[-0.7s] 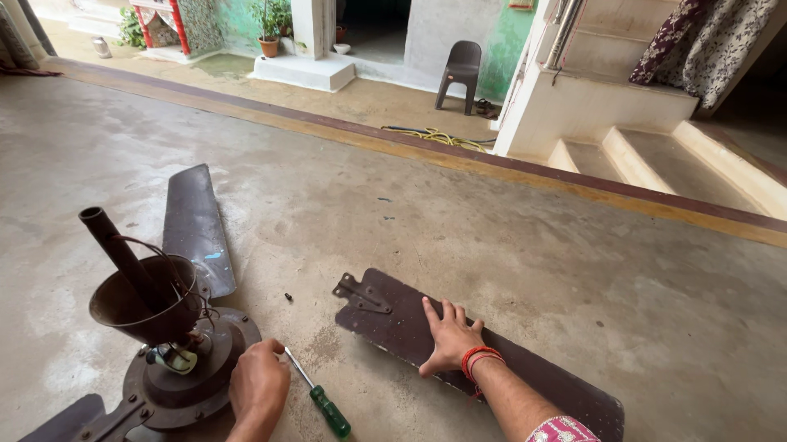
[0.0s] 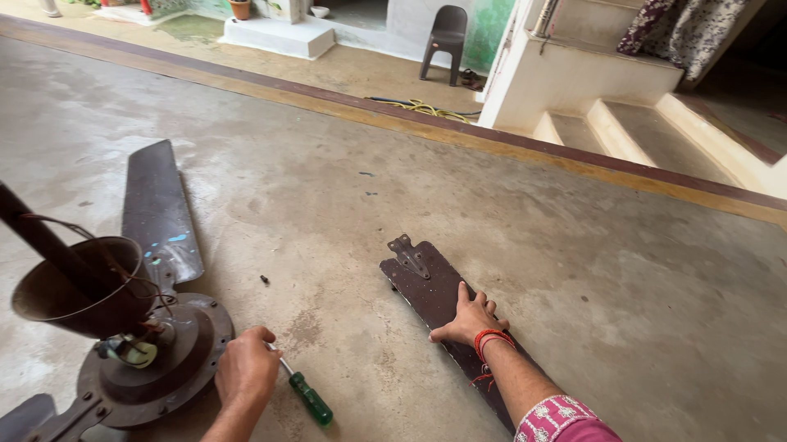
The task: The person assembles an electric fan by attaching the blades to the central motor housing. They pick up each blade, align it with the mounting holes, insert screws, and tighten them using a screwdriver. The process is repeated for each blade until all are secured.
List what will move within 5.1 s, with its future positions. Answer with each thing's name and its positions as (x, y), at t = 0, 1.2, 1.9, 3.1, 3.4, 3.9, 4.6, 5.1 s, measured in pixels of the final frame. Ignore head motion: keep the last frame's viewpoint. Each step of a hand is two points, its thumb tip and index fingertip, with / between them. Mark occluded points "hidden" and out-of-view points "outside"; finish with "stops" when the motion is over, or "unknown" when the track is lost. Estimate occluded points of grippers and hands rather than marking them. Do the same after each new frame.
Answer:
dark brown fan blade with metal bracket: (465, 334) (488, 344) stops
small dark screw: (264, 280) (264, 280) (264, 280) (295, 295) (264, 310) hidden hidden hidden
left hand: (277, 353)/(271, 342) (291, 369)/(260, 349) (284, 314)/(263, 292) (287, 298)/(289, 290) (261, 311)/(259, 296) (248, 351)/(241, 349) (410, 309)/(390, 310) (418, 313)/(411, 315)
right hand: (435, 344)/(466, 283) (323, 331)/(331, 282) (310, 312)/(311, 284) (296, 299)/(290, 287) (273, 313)/(266, 306) (310, 323)/(313, 324) (447, 296)/(449, 295) (458, 304)/(463, 304)

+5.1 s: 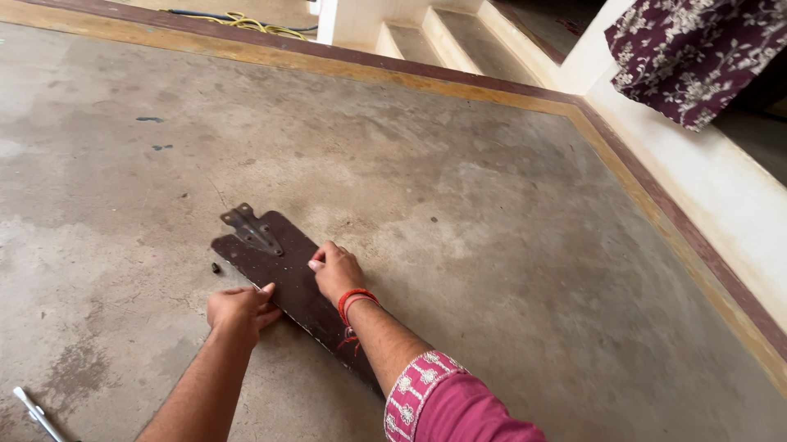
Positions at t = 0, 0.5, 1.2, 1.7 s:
dark brown fan blade with metal bracket: (323, 309) (264, 357) outside outside
left hand: (266, 285)/(260, 288) (158, 362)/(154, 365) outside outside
right hand: (311, 262)/(318, 260) (202, 295)/(212, 293) (93, 373)/(103, 365) (85, 381)/(100, 370)

